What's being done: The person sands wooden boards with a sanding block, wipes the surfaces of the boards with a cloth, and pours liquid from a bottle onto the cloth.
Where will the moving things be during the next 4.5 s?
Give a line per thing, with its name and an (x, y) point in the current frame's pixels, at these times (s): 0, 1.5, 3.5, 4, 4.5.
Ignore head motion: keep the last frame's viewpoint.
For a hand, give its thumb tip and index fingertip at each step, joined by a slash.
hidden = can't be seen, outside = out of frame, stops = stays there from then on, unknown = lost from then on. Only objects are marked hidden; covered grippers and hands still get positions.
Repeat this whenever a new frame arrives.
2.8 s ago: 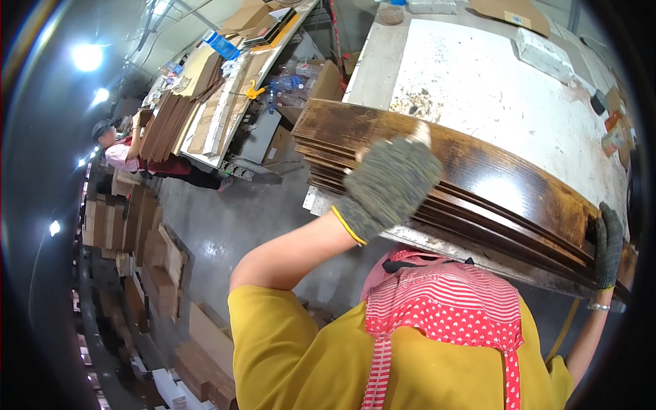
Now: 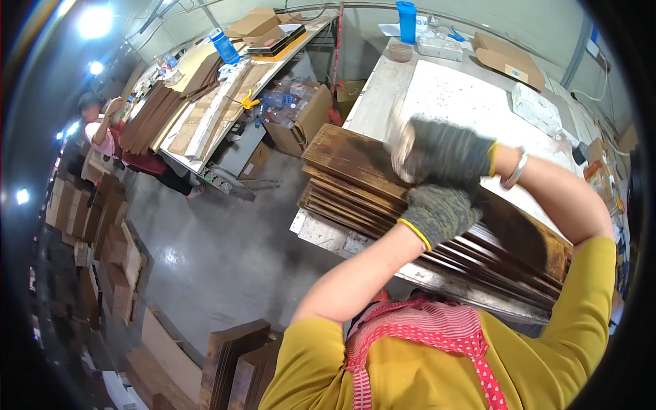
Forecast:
stained white cloth: (402, 149) (309, 108) outside (528, 369) (535, 384)
left hand: (479, 212)/(466, 188) (489, 204)/(483, 183) (549, 363)/(542, 361) (549, 375)/(551, 376) (566, 355)/(571, 342)
right hand: (411, 142)/(406, 130) (331, 107)/(329, 103) unknown

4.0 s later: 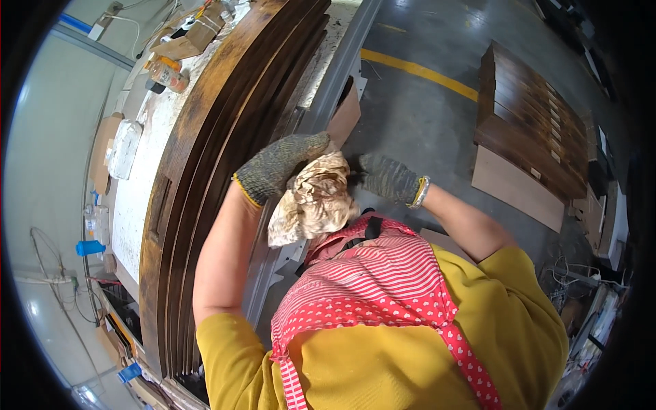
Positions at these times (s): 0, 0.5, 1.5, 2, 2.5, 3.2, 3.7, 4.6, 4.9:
stained white cloth: (313, 200) (356, 162) (363, 65) outside (171, 38) (225, 14) (223, 19) (220, 26) (220, 27)
clear plastic bottle with orange cap: (167, 75) (167, 75) (167, 75) (167, 75) (166, 78) (165, 82) (163, 45) (174, 46) (170, 45)
left hand: (320, 162)/(333, 145) (300, 122)/(291, 108) (333, 1)/outside (125, 112)/(127, 106) (159, 53)/(162, 46) (172, 79)/(155, 89) (176, 47)/(157, 43) (175, 67)/(170, 39) (170, 60)/(169, 34)
right hand: (355, 189)/(345, 165) (401, 135)/(382, 138) (382, 73)/(363, 50) outside (179, 38)/(174, 42) (226, 6)/(220, 10) (222, 14)/(218, 12) (219, 10)/(210, 17) (221, 9)/(210, 18)

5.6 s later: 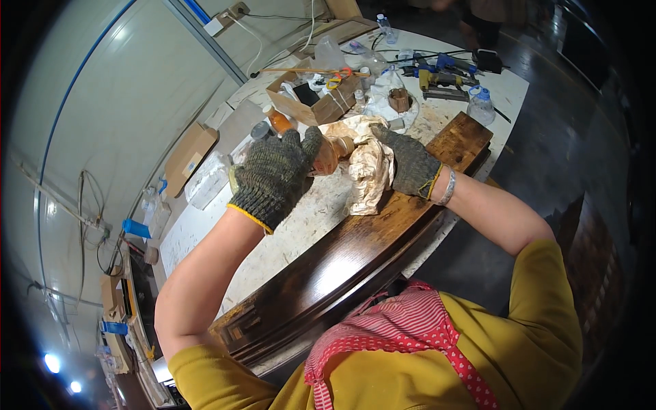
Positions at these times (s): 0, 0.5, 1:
stained white cloth: (367, 159) (366, 157) (430, 116)
clear plastic bottle with orange cap: (313, 159) (306, 168) (286, 141)
left hand: (301, 175)/(310, 133) (299, 186)/(304, 143) (300, 140)/(274, 124)
right hand: (374, 128)/(353, 133) (375, 124)/(352, 131) (458, 97)/(436, 86)

